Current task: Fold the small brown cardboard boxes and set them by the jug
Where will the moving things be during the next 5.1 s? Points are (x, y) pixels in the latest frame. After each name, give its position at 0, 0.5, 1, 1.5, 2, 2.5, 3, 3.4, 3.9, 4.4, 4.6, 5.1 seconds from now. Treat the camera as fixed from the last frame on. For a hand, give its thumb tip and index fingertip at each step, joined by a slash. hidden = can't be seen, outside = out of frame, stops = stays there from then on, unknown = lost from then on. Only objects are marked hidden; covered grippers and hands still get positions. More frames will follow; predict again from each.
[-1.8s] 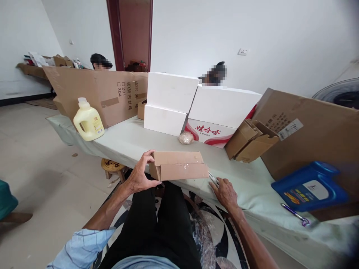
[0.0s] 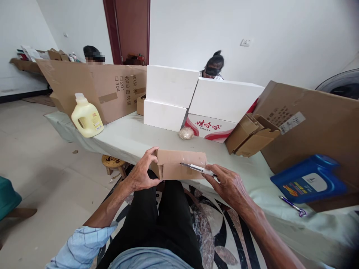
small brown cardboard box: (181, 165) (180, 165) (180, 165) (180, 164) (178, 165) (174, 166) (171, 167) (169, 165) (166, 166) (169, 167) (171, 167) (167, 165)
white utility knife: (198, 169) (196, 166) (208, 165) (217, 173) (222, 176) stops
left hand: (158, 177)/(158, 164) (157, 176)/(157, 164) (156, 176)/(155, 163) (154, 175)/(158, 156) (151, 176)/(155, 152) (162, 162)/(167, 152) (159, 160)/(169, 154) (154, 158)/(162, 157) (151, 175)/(159, 160) (157, 177)/(157, 166) stops
right hand: (205, 173)/(203, 172) (204, 170)/(204, 173) (220, 168)/(221, 174) (219, 172)/(219, 176) (201, 170)/(201, 160) (190, 161)/(187, 166) (178, 163)/(178, 160) (170, 160)/(168, 162) (172, 173)/(166, 174) (173, 185)/(166, 184) (175, 190)/(167, 192) (173, 168)/(172, 169)

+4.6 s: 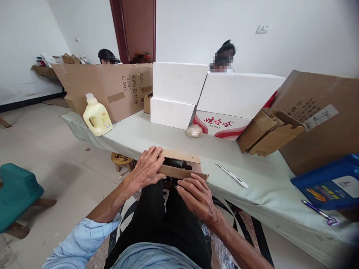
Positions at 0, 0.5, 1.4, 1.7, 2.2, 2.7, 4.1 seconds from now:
strip of clear tape: hidden hidden (177, 172) (169, 187) hidden hidden (176, 162)
left hand: (164, 175)/(164, 164) (163, 174)/(163, 162) (167, 172)/(163, 160) (167, 172)/(164, 159) (169, 170)/(172, 158) (169, 159)/(169, 163) (174, 162)/(174, 165)
right hand: (182, 189)/(174, 190) (180, 166)/(179, 168) (183, 175)/(176, 177) (178, 189)/(172, 192) (184, 160)/(186, 162) (190, 158)/(188, 162) (178, 161)/(180, 167)

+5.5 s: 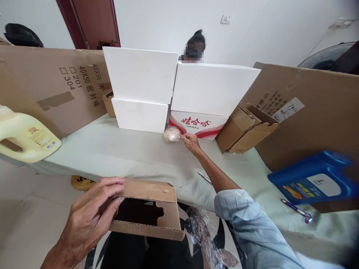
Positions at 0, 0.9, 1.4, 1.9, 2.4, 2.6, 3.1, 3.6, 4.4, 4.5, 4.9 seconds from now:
small brown cardboard box: (145, 209) (147, 200) (148, 201) (145, 208) (142, 201) (144, 198) (144, 199) (154, 204) (155, 200) (154, 204) (153, 219)
left hand: (118, 193)/(125, 190) (119, 189)/(128, 186) (120, 191)/(129, 189) (118, 187)/(127, 190) (119, 185)/(129, 190) (115, 197)/(127, 188) (102, 218)/(120, 194) (115, 212)/(104, 198) (115, 187)/(94, 180) (114, 185)/(93, 178) (127, 186)/(115, 164)
right hand: (180, 135)/(184, 141) (174, 134)/(173, 134) (172, 136)/(172, 134) (175, 143)/(175, 140) (157, 214)/(153, 199) (154, 214)/(159, 195) (155, 222)/(167, 199) (182, 209)/(183, 187) (187, 206)/(183, 194) (189, 208)/(184, 194) (182, 222)/(179, 190)

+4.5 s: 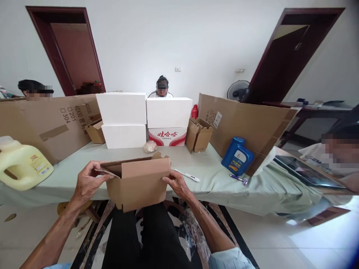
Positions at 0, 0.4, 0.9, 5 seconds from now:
small brown cardboard box: (140, 183) (141, 196) (139, 181) hidden
left hand: (113, 173)/(97, 172) (121, 174)/(111, 164) (114, 171)/(93, 152) (99, 129)/(97, 122)
right hand: (162, 179)/(161, 177) (160, 191)/(158, 177) (159, 192)/(160, 195) unknown

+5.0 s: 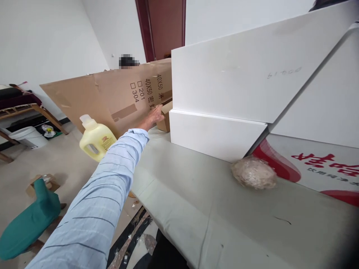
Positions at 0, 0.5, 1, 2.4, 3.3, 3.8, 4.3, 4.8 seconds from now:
small brown cardboard box: (165, 117) (149, 134) (184, 248) outside outside outside outside outside
left hand: (163, 118)/(163, 107) (138, 140)/(142, 141) (134, 240)/(138, 252) outside outside outside unknown

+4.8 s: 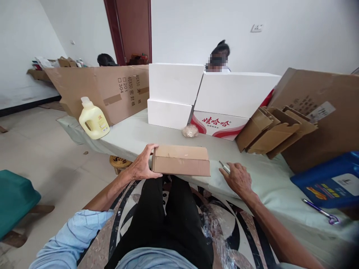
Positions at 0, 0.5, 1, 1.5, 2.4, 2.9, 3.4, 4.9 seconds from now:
white utility knife: (225, 168) (232, 162) (200, 163) (192, 162) (184, 160) (184, 159) hidden (228, 179)
small brown cardboard box: (181, 161) (181, 159) (178, 160) (176, 161) stops
left hand: (161, 174)/(159, 145) (164, 174)/(156, 153) (160, 176)/(153, 155) (159, 179)/(151, 159) (158, 180)/(151, 159) (158, 180)/(151, 159) (156, 180)/(150, 159) (166, 161)/(170, 158)
right hand: (219, 167)/(222, 166) (234, 168)/(232, 169) (203, 167)/(203, 168) (198, 165)/(196, 165) (191, 161)/(190, 164) (194, 157)/(197, 164) unknown

